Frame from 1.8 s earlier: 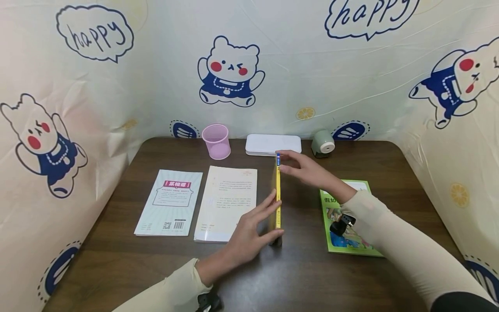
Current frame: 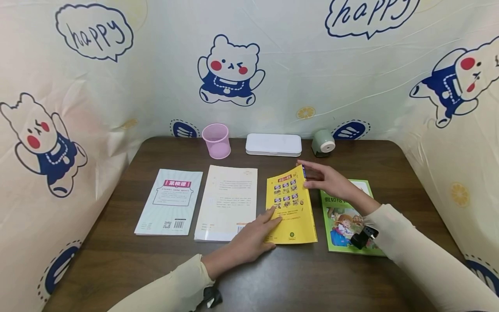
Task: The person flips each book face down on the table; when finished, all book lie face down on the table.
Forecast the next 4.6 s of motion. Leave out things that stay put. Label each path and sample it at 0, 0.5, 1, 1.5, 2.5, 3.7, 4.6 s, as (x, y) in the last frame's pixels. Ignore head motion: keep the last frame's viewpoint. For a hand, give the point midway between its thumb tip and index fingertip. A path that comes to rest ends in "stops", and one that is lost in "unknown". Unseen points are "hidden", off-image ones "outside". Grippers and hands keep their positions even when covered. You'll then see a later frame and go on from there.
right hand: (293, 172) (300, 180) (301, 186) (298, 187) (298, 187) (334, 185) (351, 186)

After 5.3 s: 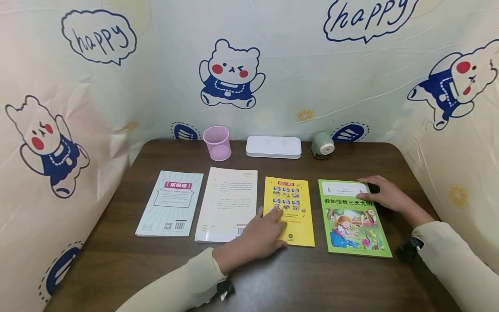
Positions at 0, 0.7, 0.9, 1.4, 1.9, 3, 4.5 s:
green book: (352, 217) (352, 217) (352, 217) (352, 217) (353, 217) (353, 214) (340, 204)
left hand: (280, 235) (327, 240) unknown
right hand: (351, 188) (351, 188) (351, 188) (351, 188) (351, 187) (350, 188) (334, 167)

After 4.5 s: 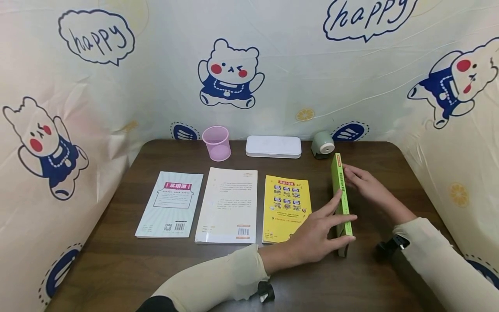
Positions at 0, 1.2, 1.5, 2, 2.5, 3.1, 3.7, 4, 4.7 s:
green book: (341, 204) (342, 201) (343, 202) (343, 204) (346, 209) (351, 215) stops
left hand: (349, 228) (353, 225) (346, 225) (347, 226) (344, 236) (334, 246) stops
right hand: (334, 166) (337, 160) (340, 162) (343, 163) (347, 166) (352, 172) (359, 181) (360, 184) (357, 189)

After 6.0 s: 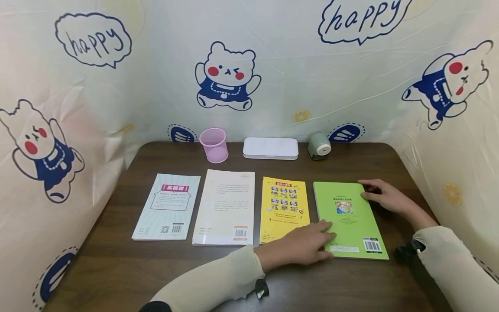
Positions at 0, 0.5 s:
left hand: (329, 246) (310, 232)

